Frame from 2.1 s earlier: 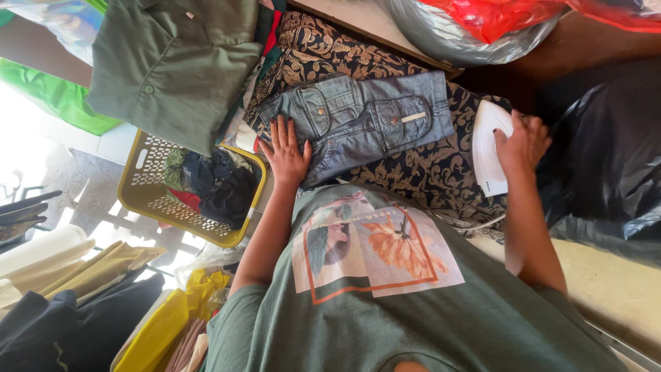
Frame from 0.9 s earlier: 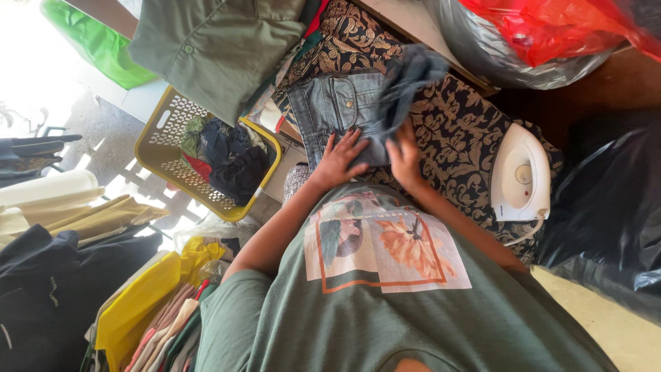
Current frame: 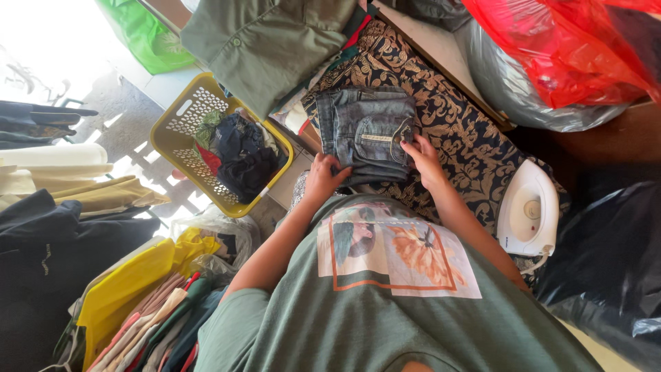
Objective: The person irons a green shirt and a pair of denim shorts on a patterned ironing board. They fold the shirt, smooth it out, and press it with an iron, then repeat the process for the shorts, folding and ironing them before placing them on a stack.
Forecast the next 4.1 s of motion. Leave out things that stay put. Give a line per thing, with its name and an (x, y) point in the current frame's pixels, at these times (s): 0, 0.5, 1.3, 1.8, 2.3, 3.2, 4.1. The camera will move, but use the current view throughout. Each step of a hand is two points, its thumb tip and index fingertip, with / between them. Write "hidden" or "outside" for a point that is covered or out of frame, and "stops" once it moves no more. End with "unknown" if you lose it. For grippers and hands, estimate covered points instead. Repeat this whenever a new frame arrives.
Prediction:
blue denim shorts: (366, 134) (367, 134) (364, 132) (390, 110) (402, 118) (409, 126) (406, 124)
left hand: (348, 170)/(337, 168) (342, 169)/(335, 166) (329, 164)/(325, 159) (324, 160)/(321, 153) (333, 161)/(333, 154) (384, 129)/(386, 102) (372, 144)/(376, 127)
right hand: (404, 145)/(408, 136) (399, 148)/(403, 138) (393, 139)/(395, 130) (412, 116)/(417, 97) (399, 156)/(384, 141) (396, 148)/(403, 124) (395, 148)/(400, 128)

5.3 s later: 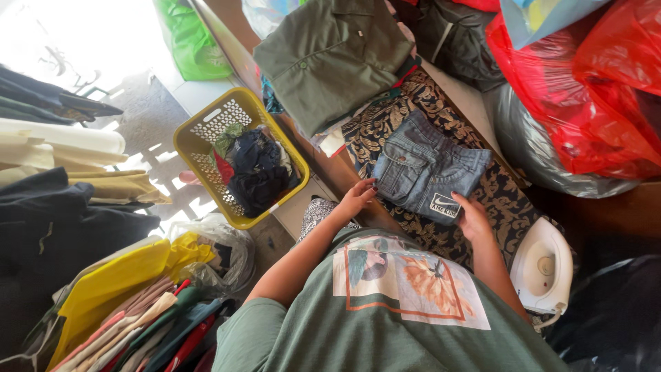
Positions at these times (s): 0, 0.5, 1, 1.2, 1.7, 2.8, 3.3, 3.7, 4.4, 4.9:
blue denim shorts: (429, 170) (424, 173) (432, 188) (452, 196) (471, 112) (366, 112) (369, 118) (364, 120) (363, 106) (374, 94)
left hand: (375, 190)/(376, 179) (359, 206)/(364, 198) (363, 213)/(372, 207) (367, 207)/(379, 199) (316, 142)/(351, 119) (336, 141)/(304, 114) (366, 119)/(346, 85) (361, 120)/(345, 87) (358, 147)/(344, 120) (354, 230)/(338, 215)
right hand: (455, 194)/(452, 191) (442, 200)/(443, 193) (452, 210)/(444, 207) (474, 210)/(471, 204) (514, 167)/(508, 146) (419, 105)/(427, 77) (363, 97)/(378, 63) (362, 97)/(375, 62) (363, 89)/(371, 59) (380, 202)/(382, 174)

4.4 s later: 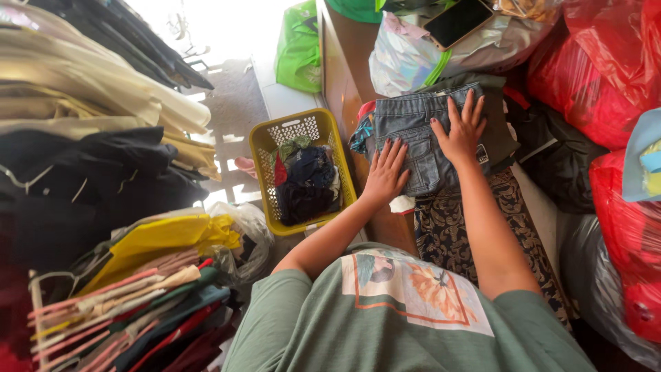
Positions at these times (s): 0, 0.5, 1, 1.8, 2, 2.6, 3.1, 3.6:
blue denim shorts: (423, 139) (438, 133) (438, 133) (438, 133) (438, 133) (438, 133) hidden hidden
dark navy garment: (304, 199) (304, 199) (304, 199) (304, 199) (304, 199) (304, 199) (281, 211) (282, 216)
left hand: (409, 173)/(404, 145) (373, 251)/(363, 232) (366, 264)/(358, 256) (290, 254)/(287, 248) (263, 257)/(261, 252) (269, 251)/(266, 248) (271, 247)/(271, 245) (271, 242)/(272, 240)
right hand: (432, 123)/(449, 99) (409, 233)/(420, 208) (416, 237)/(424, 212) (336, 244)/(338, 222) (303, 247)/(301, 225) (277, 221)/(277, 209) (263, 211)/(264, 204) (274, 216)/(279, 220)

